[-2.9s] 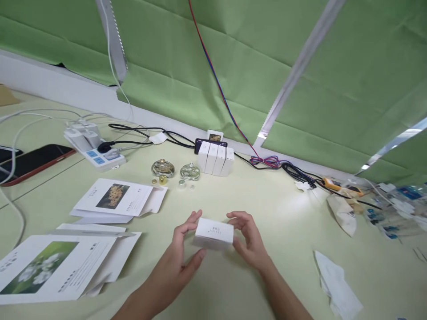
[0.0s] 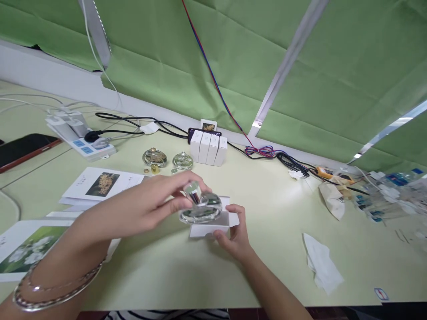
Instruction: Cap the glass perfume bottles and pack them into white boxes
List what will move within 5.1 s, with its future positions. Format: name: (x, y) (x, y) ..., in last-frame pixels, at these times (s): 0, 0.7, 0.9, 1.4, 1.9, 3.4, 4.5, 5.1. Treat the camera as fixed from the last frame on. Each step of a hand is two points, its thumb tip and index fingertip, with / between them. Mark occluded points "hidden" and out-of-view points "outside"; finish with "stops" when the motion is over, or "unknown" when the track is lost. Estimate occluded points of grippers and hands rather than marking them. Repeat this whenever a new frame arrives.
small white perfume box: (215, 226) (239, 190) (215, 188) stops
round glass perfume bottle: (201, 210) (198, 212) (196, 213) (185, 217) (179, 220) (182, 219) (185, 218) (199, 165)
shiny perfume bottle cap: (193, 190) (200, 204) (201, 205) (212, 187) (189, 177) (196, 175) stops
left hand: (191, 196)/(202, 191) (197, 209)/(203, 205) (197, 220)/(202, 198) (189, 224)/(197, 218) (187, 226)/(197, 217) (187, 227)/(196, 218) (186, 229)/(193, 201) (184, 227)/(189, 197)
right hand: (215, 231)/(227, 210) (241, 204)/(266, 188) (230, 222)/(235, 204) (201, 187)/(199, 184) (181, 179)/(185, 174) unknown

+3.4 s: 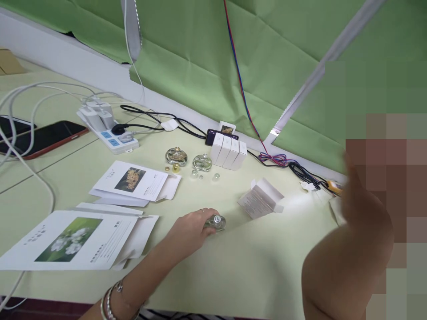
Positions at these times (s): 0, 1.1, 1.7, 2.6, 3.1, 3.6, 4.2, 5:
small white perfume box: (258, 201) (258, 201) (258, 201) (248, 204) (247, 209) (256, 211) (259, 213) (259, 213)
round glass perfume bottle: (215, 223) (217, 221) (224, 169) stops
white folded cardboard insert: hidden hidden hidden hidden (241, 204) (208, 210) (200, 220) (204, 225)
left hand: (208, 229)/(217, 221) (205, 230)/(212, 203) (203, 228)/(208, 198) (218, 214)/(218, 191) (233, 197)/(232, 201) (198, 183)/(190, 184) (183, 204)/(180, 195) (206, 240)/(212, 220)

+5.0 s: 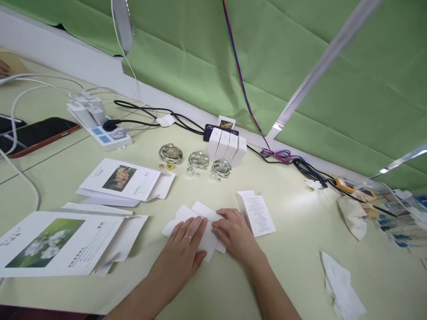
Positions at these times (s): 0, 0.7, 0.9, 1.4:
left hand: (200, 244)/(207, 222) (206, 250)/(210, 232) (206, 256)/(210, 230) (200, 245)/(203, 222)
right hand: (216, 228)/(210, 227) (228, 212)/(219, 211) (216, 229)/(217, 209) (197, 252)/(203, 216)

